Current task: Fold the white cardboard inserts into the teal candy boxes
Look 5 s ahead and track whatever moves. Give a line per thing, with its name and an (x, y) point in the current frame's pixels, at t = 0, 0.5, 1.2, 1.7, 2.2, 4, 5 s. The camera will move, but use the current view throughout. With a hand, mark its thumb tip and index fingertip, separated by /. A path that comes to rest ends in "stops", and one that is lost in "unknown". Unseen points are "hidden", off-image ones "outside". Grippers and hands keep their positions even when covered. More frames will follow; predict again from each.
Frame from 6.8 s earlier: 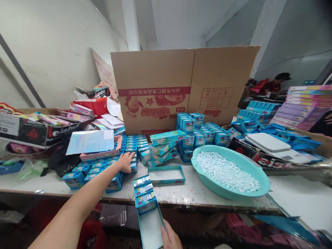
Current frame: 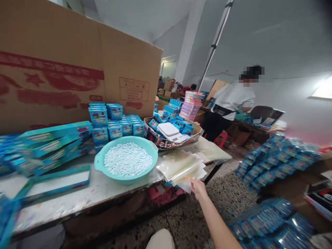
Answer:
clear plastic sleeve: (179, 168) (185, 187) (205, 247) outside outside outside hidden

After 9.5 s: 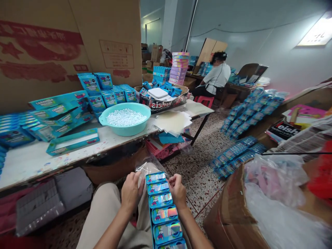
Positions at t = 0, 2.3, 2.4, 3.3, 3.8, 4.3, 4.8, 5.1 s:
teal display box with candy packs: (163, 213) (167, 217) (166, 218) (160, 226) outside outside outside (158, 245)
clear plastic sleeve: (150, 169) (153, 162) (153, 164) (154, 203) (158, 231) (160, 237) (158, 230) (160, 227)
left hand: (143, 179)/(142, 175) (144, 189)/(145, 196) (144, 190)/(146, 198) outside outside outside outside outside

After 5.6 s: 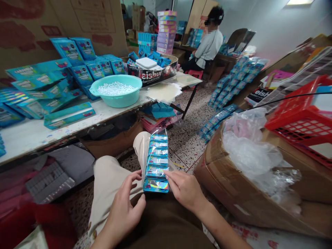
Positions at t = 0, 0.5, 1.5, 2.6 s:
teal display box with candy packs: (157, 163) (156, 164) (160, 165) (165, 171)
clear plastic sleeve: (157, 154) (156, 156) (160, 157) (165, 171)
left hand: (143, 190)/(144, 178) (155, 182)/(145, 170) (148, 192)/(146, 195) (150, 207)/(151, 214)
right hand: (168, 177)/(162, 173) (165, 178)/(161, 175) (174, 192)/(169, 187) (178, 211)/(174, 213)

